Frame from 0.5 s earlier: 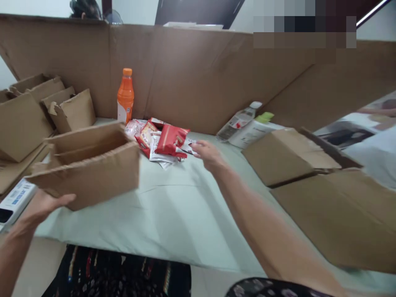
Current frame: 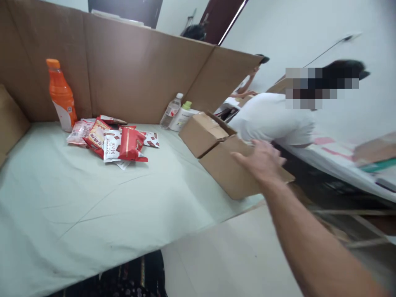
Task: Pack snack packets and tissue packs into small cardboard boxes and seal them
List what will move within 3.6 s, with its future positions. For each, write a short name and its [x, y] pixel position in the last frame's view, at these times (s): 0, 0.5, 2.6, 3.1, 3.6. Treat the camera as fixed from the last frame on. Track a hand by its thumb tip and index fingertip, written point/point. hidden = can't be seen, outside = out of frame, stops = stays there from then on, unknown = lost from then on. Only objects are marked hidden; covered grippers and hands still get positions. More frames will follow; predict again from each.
narrow cardboard box with side tabs: [238, 167] [200, 187] hidden hidden [23, 125]
multicoloured snack bag: hidden hidden [126, 111] [140, 127] [140, 127]
right hand: [232, 152]/[246, 154] [217, 187]/[220, 188] [166, 140]/[167, 138] [206, 134]/[224, 129] unknown

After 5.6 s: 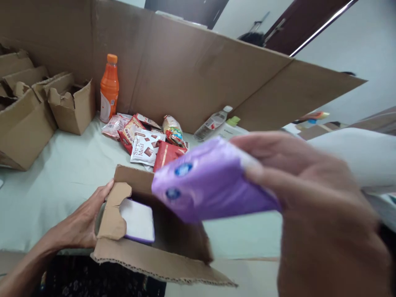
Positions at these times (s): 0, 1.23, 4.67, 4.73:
small cardboard box with clear tape: [155, 223] [147, 218] [114, 195] [116, 196]
purple tissue pack: [137, 221] [168, 117] [189, 203] [205, 196]
left hand: [118, 241]/[115, 180] [116, 238]/[108, 178] [86, 220]/[68, 170] [88, 221]/[71, 169]

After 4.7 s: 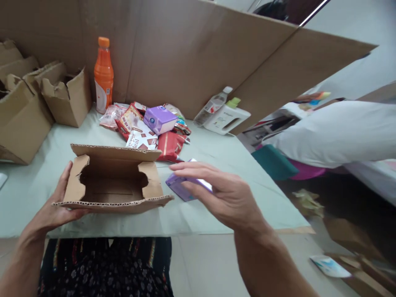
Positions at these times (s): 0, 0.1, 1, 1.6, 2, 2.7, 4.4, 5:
small cardboard box with clear tape: [114, 180] [117, 180] [121, 181] [124, 183] [123, 183] [99, 186] [123, 187] [114, 181]
purple tissue pack: [160, 120] [160, 120] [160, 120] [160, 120] [160, 120] [160, 120] [157, 118] [193, 184]
purple tissue pack: [187, 183] [203, 175] [203, 175] [203, 175] [200, 178] [159, 170] [106, 183] [105, 177]
left hand: [90, 206]/[68, 160] [91, 207]/[71, 159] [97, 208]/[104, 166] [84, 204]/[97, 192] [78, 212]/[96, 204] [82, 213]/[98, 209] [96, 216]/[104, 204] [85, 206]/[102, 201]
right hand: [183, 181]/[171, 177] [162, 184]/[147, 184] [179, 197]/[168, 193] [178, 197]/[167, 195] [205, 178]/[199, 170] [162, 200]/[157, 147] [154, 126]/[164, 112] [188, 177]/[196, 173]

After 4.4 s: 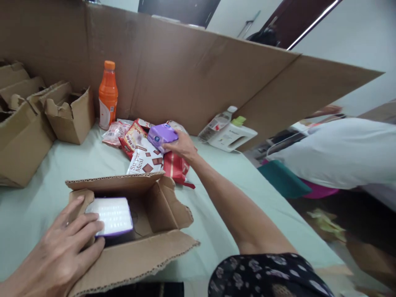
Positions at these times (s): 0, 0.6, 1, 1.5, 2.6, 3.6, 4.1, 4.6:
small cardboard box with clear tape: [130, 223] [124, 217] [128, 215] [127, 219] [112, 217] [104, 228] [111, 214] [111, 206]
purple tissue pack: [163, 136] [208, 214] [210, 214] hidden [147, 197] [135, 200] [127, 202] [129, 202]
purple tissue pack: [110, 218] [109, 212] [112, 211] [109, 215] [102, 214] [96, 219] stops
left hand: [98, 263]/[107, 247] [85, 250]/[106, 243] [94, 249]/[106, 243] [96, 255]/[105, 244] [99, 249]/[93, 241] [94, 243]/[72, 218] [103, 246]/[57, 196] [98, 239]/[65, 188]
right hand: [160, 144]/[170, 130] [202, 206]/[209, 200] [220, 230]/[203, 191] unknown

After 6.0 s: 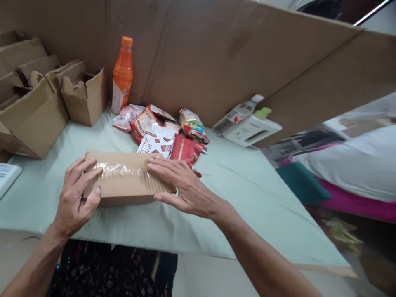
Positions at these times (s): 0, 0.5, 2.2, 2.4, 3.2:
small cardboard box with clear tape: [127, 177] [118, 182] [282, 153] stops
left hand: [96, 186]/[104, 171] [91, 188]/[101, 176] [137, 193]/[137, 183] [136, 200]/[136, 185] [88, 188]/[86, 176]
right hand: [151, 196]/[142, 168] [137, 212]/[119, 178] [292, 139]/[302, 130] [228, 150]/[222, 142] [84, 100]/[85, 105]

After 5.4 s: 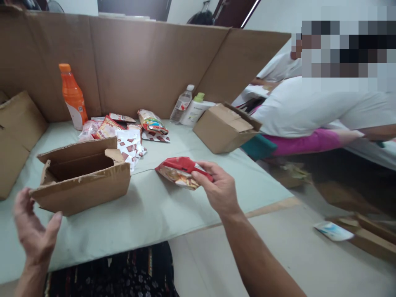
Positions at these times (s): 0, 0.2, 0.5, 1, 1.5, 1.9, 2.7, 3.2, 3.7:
narrow cardboard box with side tabs: [85, 177] [85, 177] [85, 177] [85, 177] [85, 177] [85, 177] [92, 188] [96, 188] [106, 188]
red snack packet: [183, 172] [181, 191] [165, 225] [158, 243] [168, 231] [198, 151] [97, 155] [96, 159] [98, 154]
left hand: [62, 209]/[22, 191] [92, 263]/[97, 250] [165, 259]/[147, 202] [163, 236]/[160, 220] [158, 230]/[155, 212] [73, 202]/[74, 188] [51, 207]/[61, 207] [50, 203]/[56, 209] [80, 201]/[74, 203]
right hand: [190, 170]/[190, 163] [196, 180]/[195, 173] [182, 206]/[170, 195] [169, 203]/[166, 198] [162, 239]/[155, 224] [189, 168]/[196, 149] [94, 171]/[92, 158] [103, 169]/[105, 166] [94, 164]/[93, 157]

